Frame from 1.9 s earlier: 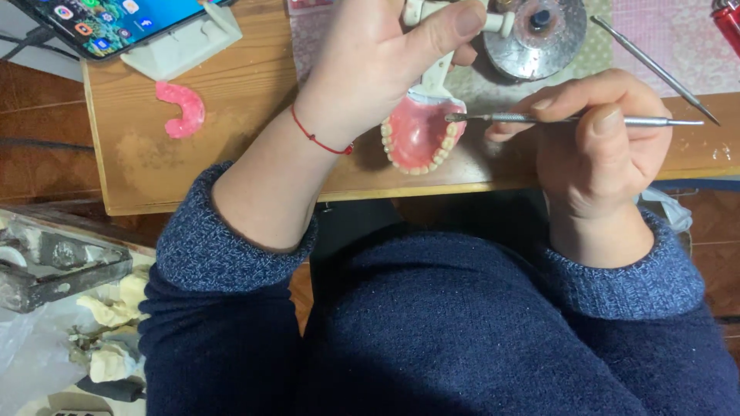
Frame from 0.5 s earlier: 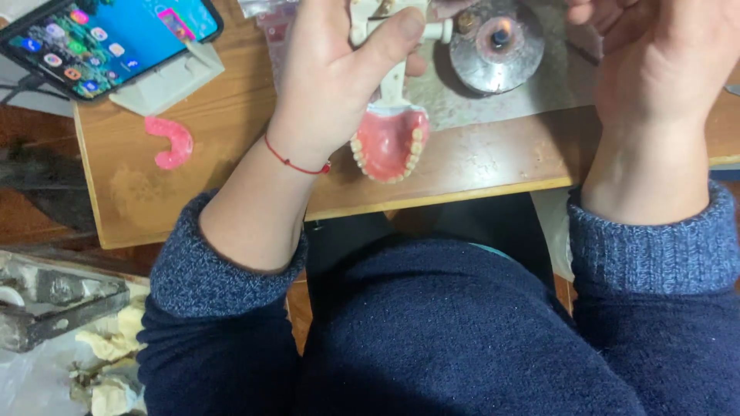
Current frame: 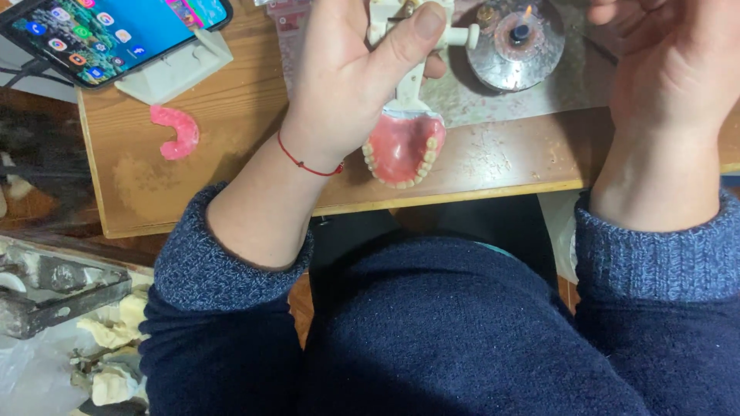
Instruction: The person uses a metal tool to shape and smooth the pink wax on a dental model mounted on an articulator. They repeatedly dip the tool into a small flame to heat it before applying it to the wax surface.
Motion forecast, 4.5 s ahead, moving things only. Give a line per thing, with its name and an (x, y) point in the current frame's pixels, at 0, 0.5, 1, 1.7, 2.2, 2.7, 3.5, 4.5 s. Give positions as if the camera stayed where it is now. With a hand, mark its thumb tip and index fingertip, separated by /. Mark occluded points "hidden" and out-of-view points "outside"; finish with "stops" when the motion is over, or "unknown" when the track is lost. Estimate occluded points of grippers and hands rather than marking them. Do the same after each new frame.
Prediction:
white articulator with pink wax denture model: (408, 95) (409, 97) (405, 97) (409, 91) (416, 89) (419, 90) (414, 85) (392, 83)
metal wax spatula: hidden (561, 122) (546, 125) (528, 114) (517, 119) (509, 108) (516, 120) hidden
left hand: (433, 15)/(440, 6) (436, 25)/(439, 16) (429, 23)/(431, 20) (410, 9)/(427, 0) outside outside outside (404, 14)/(426, 17)
right hand: outside/(705, 17) (606, 109)/(543, 125) (576, 128)/(533, 130) (573, 91)/(530, 119) (565, 97)/(524, 124) (566, 91)/(518, 112) (576, 103)/(530, 127) outside/(633, 23)

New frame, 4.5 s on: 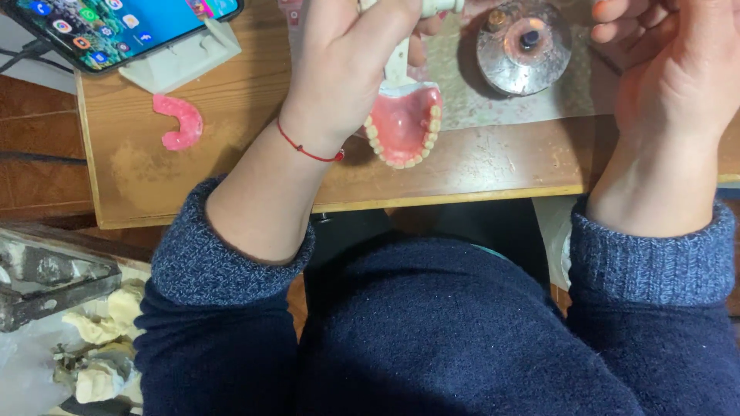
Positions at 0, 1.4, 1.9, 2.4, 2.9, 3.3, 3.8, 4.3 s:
metal wax spatula: hidden (555, 99) (563, 84) (552, 80) (545, 116) (533, 118) (520, 125) (645, 6)
right hand: outside/(637, 21) (572, 103)/(542, 106) (609, 66)/(555, 97) (604, 62)/(558, 90) (534, 118)/(510, 108) (520, 116)/(500, 110) (523, 122)/(502, 108) (686, 44)/(635, 52)

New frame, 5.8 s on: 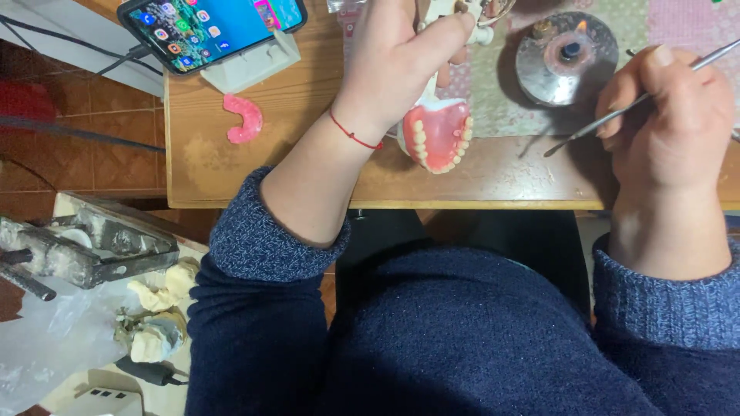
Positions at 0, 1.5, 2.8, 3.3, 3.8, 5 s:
white articulator with pink wax denture model: (430, 86) (442, 74) hidden hidden (433, 112) hidden
metal wax spatula: (643, 98) (728, 72) (597, 130) (560, 168) hidden (555, 178)
left hand: (464, 22)/(468, 13) (465, 22)/outside unknown
right hand: (667, 61)/(634, 118) outside/(713, 100) (653, 109)/(594, 141) (583, 166)/(555, 163) outside/(687, 104) (571, 184)/(541, 172)

